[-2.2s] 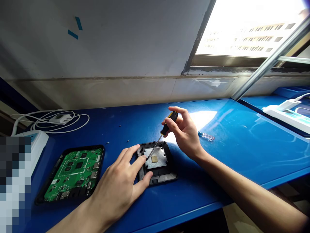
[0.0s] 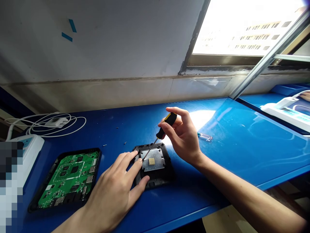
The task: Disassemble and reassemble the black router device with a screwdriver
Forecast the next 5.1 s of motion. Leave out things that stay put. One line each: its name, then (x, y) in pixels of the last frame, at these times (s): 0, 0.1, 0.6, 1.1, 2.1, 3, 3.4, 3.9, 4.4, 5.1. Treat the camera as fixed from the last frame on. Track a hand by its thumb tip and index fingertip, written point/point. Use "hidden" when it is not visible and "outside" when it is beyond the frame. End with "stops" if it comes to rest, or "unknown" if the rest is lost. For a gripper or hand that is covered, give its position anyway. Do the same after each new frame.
black and yellow screwdriver: (160, 134) (159, 134) (139, 134) (137, 144) (135, 143) (131, 146) (133, 147) (127, 151) (132, 147) (132, 146)
left hand: (144, 172)/(145, 161) (144, 172)/(145, 161) (148, 179)/(139, 150) (148, 185)/(142, 146) (149, 186)/(142, 149) stops
right hand: (161, 124)/(166, 111) (162, 126)/(165, 110) (134, 144)/(123, 122) (144, 137)/(129, 121) (148, 133)/(136, 111) (144, 135)/(130, 114) (148, 134)/(130, 117) (144, 138)/(124, 122) (144, 132)/(131, 117) (133, 136)/(127, 120)

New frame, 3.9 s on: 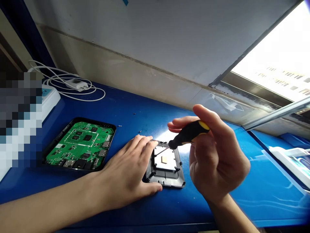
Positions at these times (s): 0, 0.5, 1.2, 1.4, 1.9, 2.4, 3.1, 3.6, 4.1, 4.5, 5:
left hand: (157, 184)/(158, 143) (158, 184)/(158, 144) (156, 183)/(156, 144) (157, 185)/(156, 144) (159, 184)/(156, 143) (157, 184)/(156, 145) (157, 185)/(157, 154) stops
right hand: (198, 135)/(199, 109) (197, 128)/(196, 107) (179, 128)/(188, 109) (193, 130)/(191, 112) (186, 132)/(188, 120) (186, 129)/(188, 115) (188, 137)/(202, 116) (203, 129)/(199, 116) (173, 130)/(184, 118) (191, 133)/(191, 113) (198, 135)/(186, 114)

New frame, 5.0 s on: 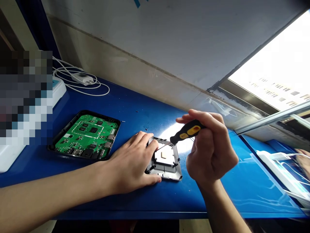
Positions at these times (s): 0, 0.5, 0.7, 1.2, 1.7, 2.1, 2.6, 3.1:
black and yellow screwdriver: (177, 137) (179, 139) (178, 139) (176, 136) (177, 138) (178, 138) (179, 140) (185, 132)
right hand: (200, 130)/(192, 111) (185, 132)/(187, 120) (191, 134)/(186, 116) (181, 128)/(178, 120) (188, 136)/(183, 109) (183, 131)/(180, 118) (185, 134)/(181, 123) (189, 126)/(201, 100)

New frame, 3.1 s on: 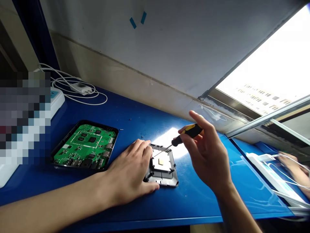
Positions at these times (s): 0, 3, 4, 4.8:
black and yellow screwdriver: (179, 139) (179, 135) (204, 141) (204, 141)
green circuit board: (86, 146) hidden (158, 162) (158, 162)
black router case tray: (85, 147) hidden (152, 162) (151, 163)
black router cover with metal plate: (161, 166) (150, 162) (186, 165) (193, 163)
right hand: (182, 134)/(190, 111) (171, 136)/(168, 130) (175, 153)/(168, 149) (166, 183)/(164, 161)

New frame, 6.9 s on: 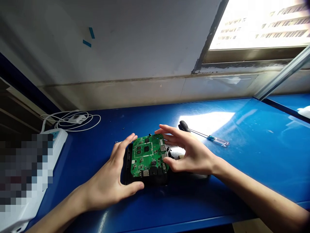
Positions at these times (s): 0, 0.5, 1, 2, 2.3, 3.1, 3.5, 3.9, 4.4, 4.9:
green circuit board: (148, 156) (145, 160) (144, 156) (161, 137) (160, 153) (152, 142) (154, 134) (154, 135) (153, 136) (154, 132)
left hand: (139, 177)/(134, 134) (134, 177)/(130, 134) (135, 171)/(132, 137) (152, 146)/(172, 123) (157, 167)/(166, 126) (155, 168)/(144, 114) (152, 157)/(140, 109) (151, 156)/(142, 112) (152, 158)/(141, 115) (150, 147)/(147, 112)
right hand: (164, 160)/(157, 127) (163, 175)/(153, 130) (160, 171)/(149, 132) (163, 162)/(172, 115) (160, 165)/(175, 111) (163, 159)/(176, 109) (165, 154)/(182, 106) (165, 156)/(183, 106) (165, 154)/(180, 106) (163, 150)/(181, 108)

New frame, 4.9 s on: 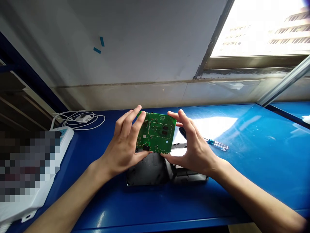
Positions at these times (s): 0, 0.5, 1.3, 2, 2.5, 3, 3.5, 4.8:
green circuit board: (155, 133) (153, 140) (148, 142) (149, 136) (148, 142) (147, 153) (146, 158) (145, 163)
left hand: (151, 147)/(149, 113) (154, 149)/(159, 119) (156, 168)/(145, 112) (149, 167)/(136, 112) (138, 196)/(132, 135) (137, 184)/(129, 132) (137, 184)/(135, 137) (136, 188)/(139, 152)
right hand: (163, 150)/(180, 111) (163, 157)/(177, 129) (165, 151)/(170, 116) (166, 153)/(171, 114) (168, 151)/(166, 121) (168, 159)/(159, 130) (167, 165)/(156, 132) (162, 162)/(152, 136)

